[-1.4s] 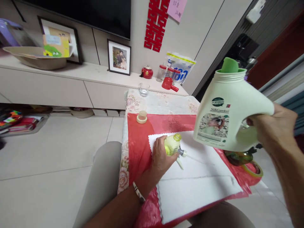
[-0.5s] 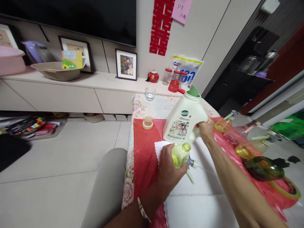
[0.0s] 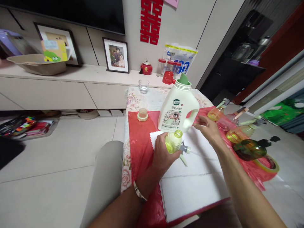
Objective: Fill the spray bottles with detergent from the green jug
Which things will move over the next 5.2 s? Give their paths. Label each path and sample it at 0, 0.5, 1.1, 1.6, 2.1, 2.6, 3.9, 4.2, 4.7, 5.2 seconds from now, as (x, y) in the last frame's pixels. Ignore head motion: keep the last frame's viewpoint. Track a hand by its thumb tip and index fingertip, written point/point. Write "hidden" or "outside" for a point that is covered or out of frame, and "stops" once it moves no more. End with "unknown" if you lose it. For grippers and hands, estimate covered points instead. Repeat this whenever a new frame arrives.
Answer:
clear yellow-green spray bottle: (173, 142) (173, 143) (175, 143) (181, 148) (181, 147) (180, 148) stops
grey and pale green trigger spray head: (184, 149) (183, 149) (266, 128) (287, 125) (205, 137) (199, 141) (189, 137) stops
left hand: (179, 149)/(168, 133) (166, 138)/(168, 133) (181, 151)/(172, 134) (186, 159)/(179, 139) (187, 160)/(180, 139) (187, 158)/(181, 139) (186, 155)/(185, 138) (186, 154)/(183, 136) stops
right hand: (191, 122)/(193, 119) (186, 150)/(187, 149) (240, 132)/(240, 126) (244, 123)/(251, 114) (192, 141)/(193, 131) (187, 145)/(188, 133) (184, 144)/(189, 138) (185, 145)/(186, 138) (186, 145)/(186, 136) (186, 144)/(185, 135)

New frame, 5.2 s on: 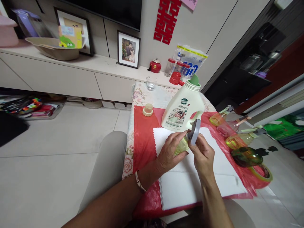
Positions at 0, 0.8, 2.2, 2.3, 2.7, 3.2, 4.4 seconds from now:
left hand: (187, 151)/(187, 132) (184, 150)/(185, 132) (185, 151)/(184, 137) (185, 151)/(183, 135) (185, 151)/(184, 134) (184, 151)/(184, 134) (180, 156)/(182, 138)
right hand: (189, 141)/(189, 133) (187, 140)/(187, 134) (188, 141)/(185, 134) (186, 141)/(186, 134) (188, 141)/(185, 134) (185, 141)/(187, 134) (200, 142)/(202, 140)

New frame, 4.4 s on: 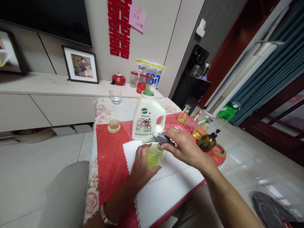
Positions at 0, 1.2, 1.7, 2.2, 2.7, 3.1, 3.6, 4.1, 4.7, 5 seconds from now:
clear yellow-green spray bottle: (154, 156) hidden (184, 125) stops
grey and pale green trigger spray head: (161, 139) hidden (190, 113) stops
left hand: (155, 164)/(151, 145) (152, 162)/(156, 152) (152, 161)/(157, 153) (151, 161)/(156, 156) (153, 163)/(158, 162) (156, 184)/(163, 174) (155, 208)/(162, 184) (156, 216)/(163, 186) (155, 211)/(161, 188) (150, 200)/(158, 189)

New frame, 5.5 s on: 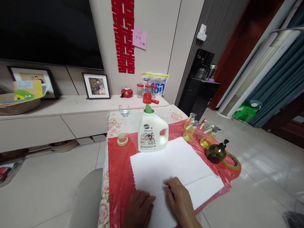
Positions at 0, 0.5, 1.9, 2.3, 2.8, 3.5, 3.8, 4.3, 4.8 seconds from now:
left hand: (148, 204)/(155, 200) (149, 204)/(149, 208) (139, 216)/(149, 212) (147, 190)/(149, 168) (142, 190)/(148, 171) (144, 191)/(148, 171) (144, 190)/(150, 170) (145, 189)/(151, 169) (144, 184)/(145, 162)
right hand: (167, 187)/(163, 185) (164, 205)/(158, 200) (164, 219)/(159, 221) (169, 188)/(177, 166) (170, 187)/(176, 167) (170, 187)/(178, 167) (169, 186)/(177, 166) (169, 186)/(176, 166) (171, 185)/(173, 166)

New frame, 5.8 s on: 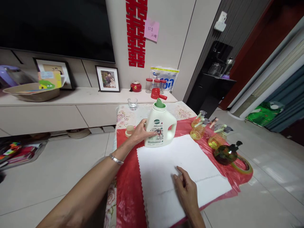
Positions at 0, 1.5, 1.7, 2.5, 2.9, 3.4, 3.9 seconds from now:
pale green detergent jug: (160, 126) (171, 146) stops
dark green round bottle: (225, 155) (227, 155) (228, 156) (176, 192) (171, 197) (162, 197) (147, 191)
black pump head: (235, 146) (239, 147) (239, 149) (191, 180) (185, 181) (175, 178) (212, 165)
left hand: (158, 134)/(152, 122) (159, 188)/(160, 175) (166, 200)/(172, 185) (183, 208)/(170, 172) (178, 217)/(170, 175) (169, 222)/(165, 176) (152, 207)/(146, 172)
right hand: (175, 175)/(176, 169) (224, 147)/(239, 146) (216, 155)/(242, 149) (184, 189)/(189, 172) (183, 189)/(186, 166) (179, 185)/(179, 167) (208, 170)/(211, 157)

